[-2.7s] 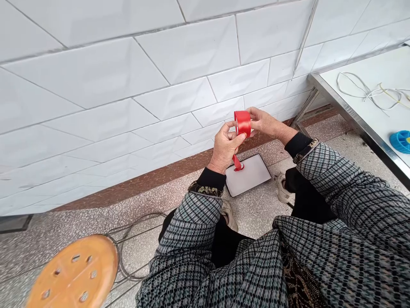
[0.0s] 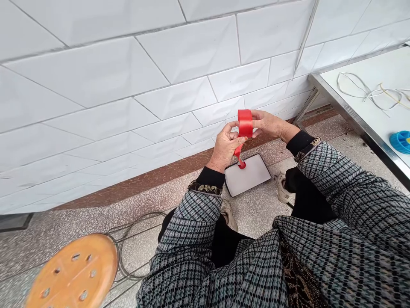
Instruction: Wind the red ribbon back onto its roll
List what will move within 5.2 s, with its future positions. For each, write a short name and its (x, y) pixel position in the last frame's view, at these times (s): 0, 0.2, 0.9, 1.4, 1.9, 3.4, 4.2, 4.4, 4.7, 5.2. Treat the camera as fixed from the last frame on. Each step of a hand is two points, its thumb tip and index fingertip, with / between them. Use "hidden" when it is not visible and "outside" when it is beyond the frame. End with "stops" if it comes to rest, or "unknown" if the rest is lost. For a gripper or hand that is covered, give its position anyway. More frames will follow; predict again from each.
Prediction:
large red ribbon roll: (245, 123) (245, 124) (250, 112) (248, 121) (245, 123) (239, 127) (236, 135) (236, 137) (237, 135) (242, 126)
left hand: (249, 137)/(242, 125) (249, 137)/(243, 126) (252, 130)/(251, 139) (248, 137)/(245, 124) (249, 136)/(242, 127) (237, 143)/(231, 137) (241, 147)/(233, 139) (240, 148)/(233, 140) (240, 146)/(234, 139) (240, 134)/(233, 142)
right hand: (239, 125)/(239, 122) (239, 128)/(240, 121) (243, 114)/(247, 119) (239, 119)/(242, 127) (239, 127)/(241, 121) (231, 129)/(233, 132) (233, 139)/(235, 134) (236, 139)/(237, 134) (239, 139)/(237, 130) (245, 128)/(246, 120)

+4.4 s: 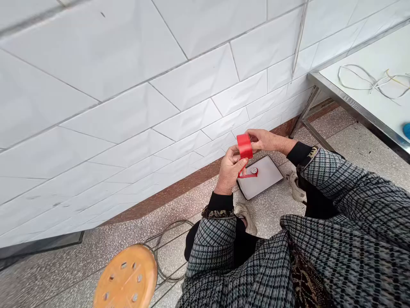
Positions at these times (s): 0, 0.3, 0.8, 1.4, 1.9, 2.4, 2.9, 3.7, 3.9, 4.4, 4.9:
large red ribbon roll: (244, 146) (245, 145) (249, 135) (246, 136) (250, 131) (251, 137) (249, 141) (250, 127) (249, 130) (250, 132) (251, 138)
left hand: (250, 157)/(242, 149) (250, 156)/(243, 149) (248, 145)/(243, 151) (247, 145)/(247, 152) (252, 146)/(250, 152) (252, 151)/(247, 139) (254, 152)/(245, 142) (253, 145)/(254, 150) (250, 145)/(252, 151) (252, 147)/(244, 141) (255, 151)/(247, 140)
right hand: (245, 148)/(245, 143) (248, 147)/(244, 139) (252, 136)/(252, 127) (248, 137)/(248, 130) (241, 128)/(246, 135) (240, 135)/(244, 143) (243, 145)/(243, 140) (247, 130)/(249, 132) (246, 134)/(247, 135) (244, 134)/(247, 137) (241, 138)/(248, 144)

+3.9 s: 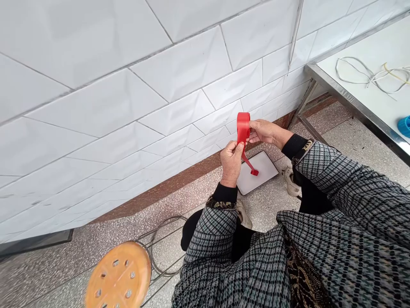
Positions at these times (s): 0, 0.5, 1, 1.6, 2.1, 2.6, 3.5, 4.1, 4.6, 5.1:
large red ribbon roll: (243, 125) (244, 127) (245, 134) (241, 135) (243, 119) (242, 126) (239, 133) stops
left hand: (244, 140)/(246, 147) (247, 143)/(238, 136) (249, 146)/(241, 135) (246, 147)/(238, 137) (243, 139)/(242, 147) (246, 140)/(242, 147) (244, 143)/(238, 136) (243, 140)/(234, 136) (246, 144)/(238, 131) (247, 145)/(239, 133)
right hand: (240, 129)/(241, 130) (238, 129)/(241, 132) (235, 133)/(242, 140) (240, 139)/(239, 133) (242, 125)/(244, 122) (237, 130)/(240, 132) (234, 139)/(239, 136) (240, 133)/(241, 132) (239, 131)/(239, 137) (237, 131)/(239, 139)

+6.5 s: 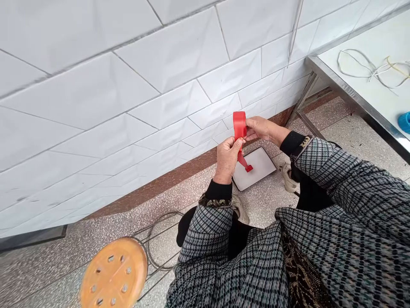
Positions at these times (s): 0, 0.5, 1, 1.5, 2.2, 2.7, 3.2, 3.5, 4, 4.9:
large red ribbon roll: (240, 124) (242, 125) (243, 129) (241, 131) (242, 117) (243, 121) (243, 125) (242, 129) (240, 133) (241, 125)
left hand: (245, 137)/(244, 143) (245, 140)/(237, 130) (247, 142)/(240, 130) (247, 144)/(238, 132) (242, 135)/(239, 141) (243, 137)/(236, 127) (248, 142)/(239, 126) (247, 143)/(238, 130) (247, 147)/(239, 135) (245, 138)/(237, 128)
right hand: (234, 124)/(238, 126) (233, 123)/(235, 131) (233, 125)/(236, 134) (234, 134)/(235, 131) (238, 121)/(241, 122) (235, 121)/(236, 128) (234, 124)/(236, 132) (233, 130)/(237, 136) (241, 136)/(241, 129) (234, 127)/(236, 131)

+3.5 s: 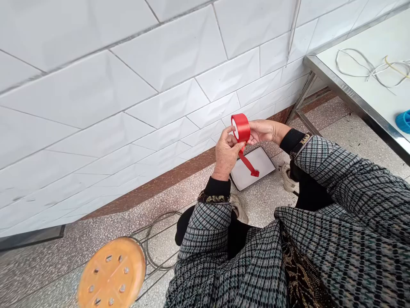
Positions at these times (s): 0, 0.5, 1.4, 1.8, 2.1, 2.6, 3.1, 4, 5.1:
right hand: (231, 128)/(235, 135) (239, 135)/(239, 128) (233, 126)/(234, 130) (232, 128)/(234, 133) (233, 128)/(233, 132) (229, 132)/(233, 133) (235, 126)/(237, 121) (232, 126)/(235, 132) unknown

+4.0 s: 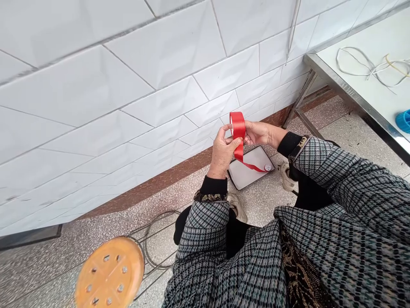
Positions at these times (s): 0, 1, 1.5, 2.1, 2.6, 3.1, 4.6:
large red ribbon roll: (237, 125) (236, 124) (237, 122) (239, 124) (240, 127) (237, 124) (244, 114)
left hand: (243, 138)/(235, 126) (242, 137)/(233, 126) (244, 139)/(235, 122) (244, 139)/(235, 125) (245, 142)/(237, 128) (246, 140)/(235, 126) (245, 131)/(242, 136)

